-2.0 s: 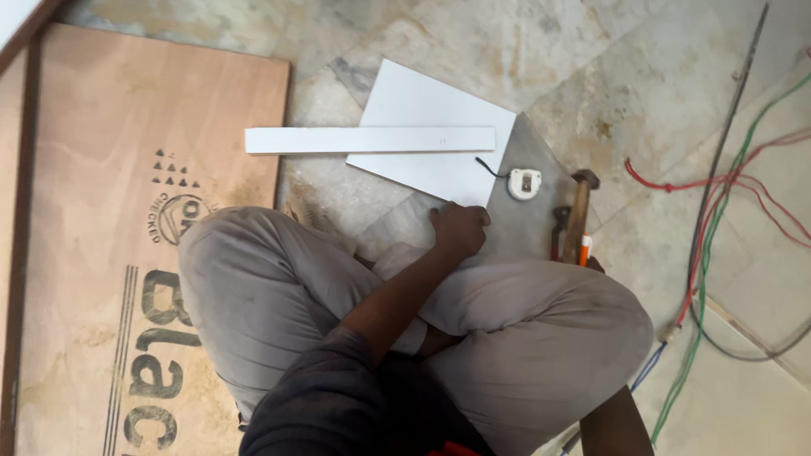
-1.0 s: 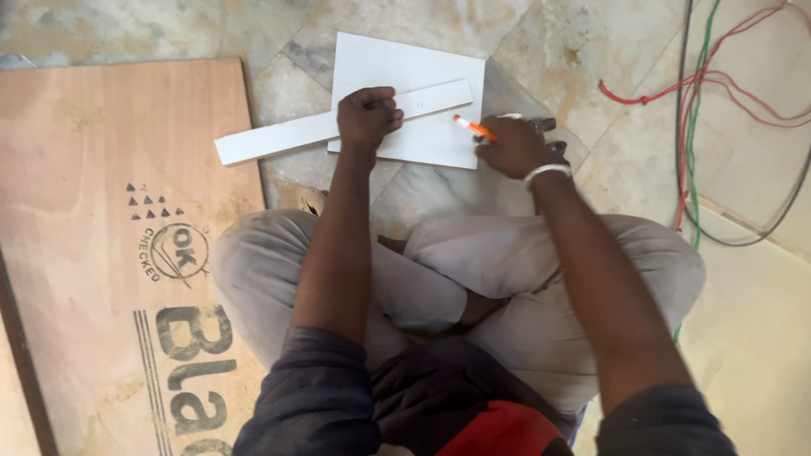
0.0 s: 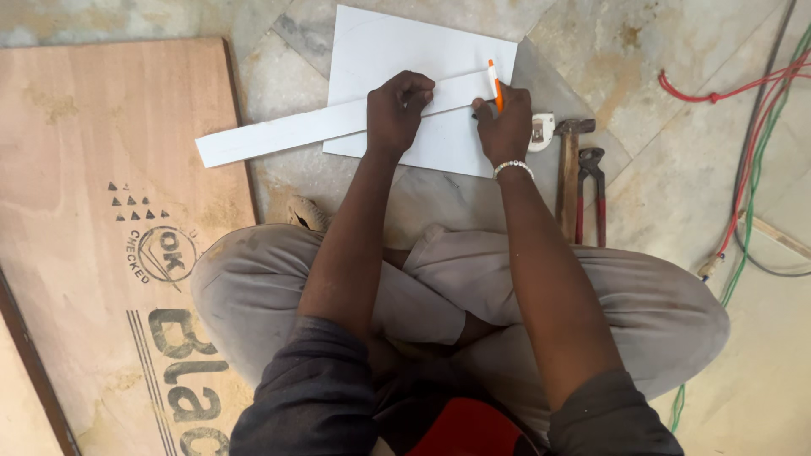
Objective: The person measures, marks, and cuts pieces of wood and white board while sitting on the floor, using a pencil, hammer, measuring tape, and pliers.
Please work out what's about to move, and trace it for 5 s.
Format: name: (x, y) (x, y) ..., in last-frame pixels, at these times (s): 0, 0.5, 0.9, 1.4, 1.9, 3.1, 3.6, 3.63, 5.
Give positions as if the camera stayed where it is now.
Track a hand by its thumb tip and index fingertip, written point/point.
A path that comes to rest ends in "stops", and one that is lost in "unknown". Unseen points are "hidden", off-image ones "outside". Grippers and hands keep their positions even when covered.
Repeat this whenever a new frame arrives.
orange and white pen: (497, 91) (496, 92) (534, 84) stops
wooden-handled hammer: (568, 181) (568, 181) (568, 181) (573, 183) (613, 111) (472, 95) (489, 105) (492, 107) (465, 156)
left hand: (430, 95)/(428, 86) (426, 93)/(432, 86) (423, 93)/(432, 84) (424, 91)/(431, 74) (417, 96)/(422, 78) (442, 95)/(437, 78) (420, 79)/(419, 70) (420, 81)/(420, 73) (418, 92)/(421, 79)
right hand: (476, 104)/(496, 87) (477, 104)/(496, 87) (517, 104)/(536, 77) (558, 175)/(598, 155) (653, 60)/(656, 46) (439, 106)/(465, 93) (460, 107)/(482, 95) (465, 106)/(487, 94) (445, 172)/(469, 140)

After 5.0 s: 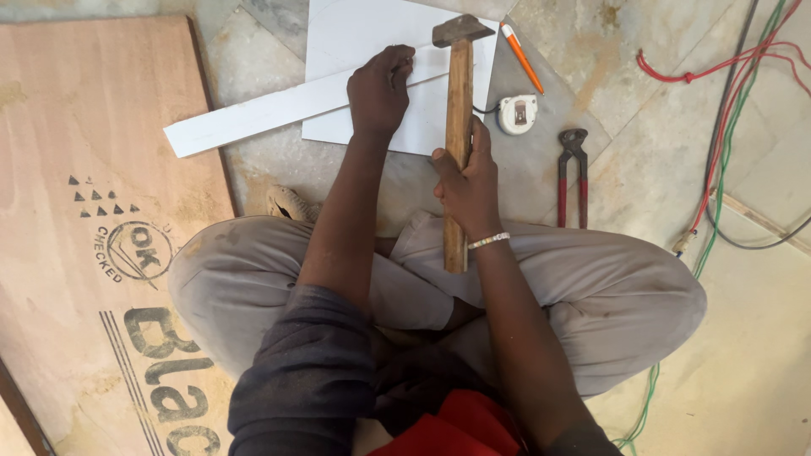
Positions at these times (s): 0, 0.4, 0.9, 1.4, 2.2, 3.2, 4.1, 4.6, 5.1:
long narrow white strip: (317, 98) (317, 97) (322, 96) (314, 93) (305, 94) (312, 92) (311, 93) (307, 93) (280, 70)
wooden-handled hammer: (459, 133) (473, 98) (471, 71) (465, 74) (433, 105) (469, 110) (454, 110) (496, 95) (495, 93)
left hand: (406, 65)/(409, 51) (403, 63)/(405, 50) (400, 64)/(404, 49) (392, 62)/(394, 45) (392, 61)/(382, 42) (393, 57)/(387, 37) (382, 64)/(380, 43) (383, 60)/(390, 49) (380, 54)/(384, 47)
right hand: (437, 150)/(460, 116) (448, 109)/(470, 82) (453, 72)/(475, 46) (449, 73)/(467, 47) (426, 138)/(446, 77) (447, 121)/(487, 65) (450, 136)/(444, 76) (483, 105)/(508, 38) (481, 101)/(509, 37)

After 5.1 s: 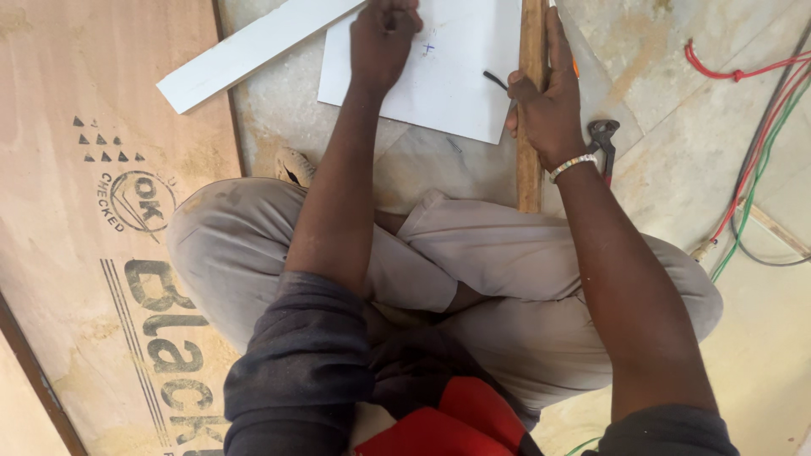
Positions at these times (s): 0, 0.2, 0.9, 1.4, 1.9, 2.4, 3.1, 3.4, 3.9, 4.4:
square white board: (427, 48) (427, 48) (427, 48) (427, 48) (427, 48) (427, 48) (427, 43) (429, 33) (427, 14) (429, 10)
wooden-handled hammer: (531, 73) (527, 75) (521, 95) (513, 99) (508, 102) (501, 102) (499, 100) (506, 85) (489, 84) (500, 99)
small metal nail: hidden (433, 37) (424, 40) (424, 40) (422, 36) (412, 38) (400, 19) stops
left hand: (409, 14)/(414, 6) (433, 27)/(435, 17) (425, 41)/(431, 31) (424, 40)/(430, 31) (422, 40)/(430, 34) (420, 43)/(420, 9) (429, 68)/(408, 2) (446, 115)/(406, 1) (450, 95)/outside (444, 70)/outside
right hand: (514, 80)/(556, 10) (506, 86)/(545, 13) (502, 109)/(515, 32) (494, 115)/(504, 41) (494, 120)/(498, 51) (488, 125)/(488, 61) (491, 122)/(495, 53) (497, 113)/(513, 41) (481, 96)/(511, 22) (481, 85)/(499, 9)

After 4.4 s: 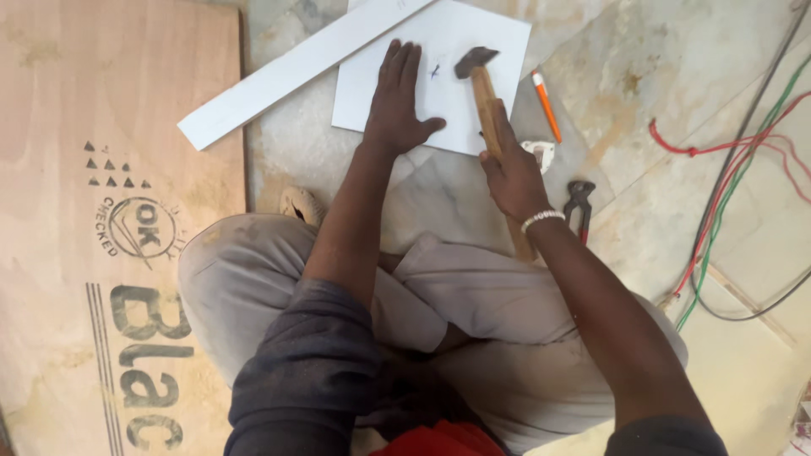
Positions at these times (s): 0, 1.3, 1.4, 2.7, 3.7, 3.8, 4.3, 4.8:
square white board: (433, 73) (428, 71) (434, 74) (415, 73) (416, 83) (418, 84) (415, 82) (417, 77)
red-handled pincers: (577, 220) (575, 231) (572, 234) (511, 90) (448, 59) (447, 57) (437, 40) (444, 41)
left hand: (443, 123)/(415, 45) (395, 88)/(373, 50) (400, 92)/(378, 54) (470, 115)/(452, 98) (393, 154)/(387, 75) (395, 155)/(381, 63) (399, 154)/(378, 56) (399, 155)/(378, 57)
right hand: (481, 138)/(501, 79) (551, 214)/(599, 174) (552, 215)/(611, 172) (492, 94)/(508, 34) (465, 55)/(482, 4) (467, 50)/(487, 19) (482, 45)/(484, 6) (474, 46)/(488, 16)

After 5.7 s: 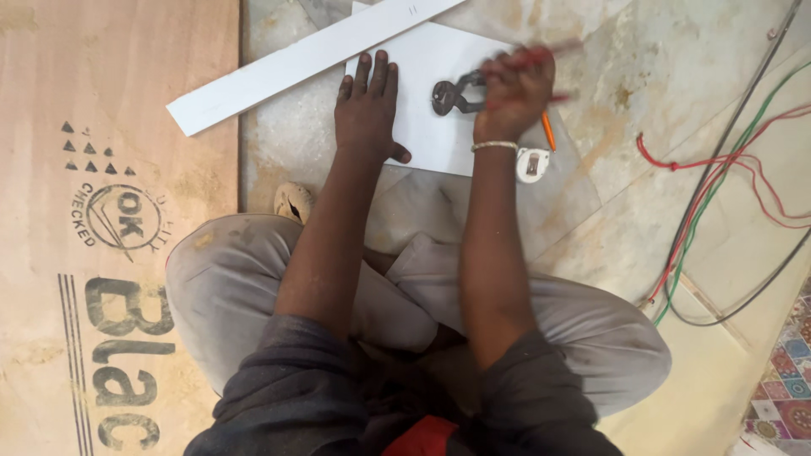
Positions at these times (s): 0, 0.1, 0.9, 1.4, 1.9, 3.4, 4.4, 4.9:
long narrow white strip: (317, 52) (317, 52) (317, 52) (317, 52) (317, 52) (337, 43) (335, 88) (340, 104)
square white board: (432, 92) (432, 93) (436, 98) (440, 96) (440, 96) (440, 96) (443, 101) (449, 100)
wooden-handled hammer: (506, 162) (506, 162) (506, 162) (506, 162) (506, 162) (506, 162) (514, 164) (524, 163)
red-handled pincers: (503, 84) (504, 103) (583, 101) (573, 118) (592, 164) (583, 194) stops
left hand: (403, 160)/(388, 61) (404, 160)/(390, 61) (428, 137)/(416, 62) (478, 126)/(481, 127) (476, 135)/(476, 135) (366, 63)/(345, 2) (377, 98)/(369, 54) (385, 106)/(382, 66)
right hand: (509, 68)/(515, 57) (535, 80)/(544, 68) (648, 94)/(652, 58) (651, 125)/(639, 77) (568, 150)/(605, 141) (500, 182)/(524, 147) (495, 173)/(514, 170) (498, 172)/(520, 184)

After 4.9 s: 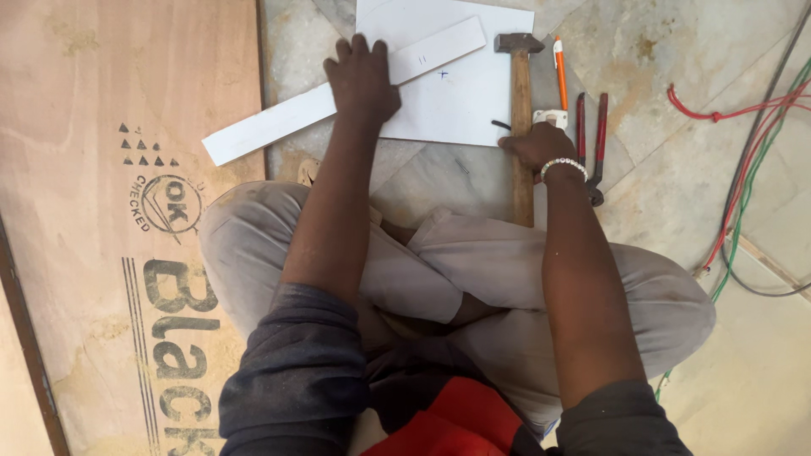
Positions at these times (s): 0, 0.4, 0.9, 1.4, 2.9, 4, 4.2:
white measuring tape: (550, 122) (550, 122) (550, 122) (550, 122) (535, 132) (628, 85) (582, 93)
left hand: (384, 88)/(378, 50) (459, 172)/(460, 173) (466, 66)/(465, 47) (388, 26)/(394, 20) (415, 126)/(431, 116) (412, 119)/(422, 111) (408, 82)/(421, 73)
right hand: (500, 143)/(526, 154) (499, 147)/(523, 159) (495, 146)/(520, 152) (486, 156)/(511, 158) (518, 146)/(541, 118) (582, 96)/(635, 78) (553, 107)/(590, 79)

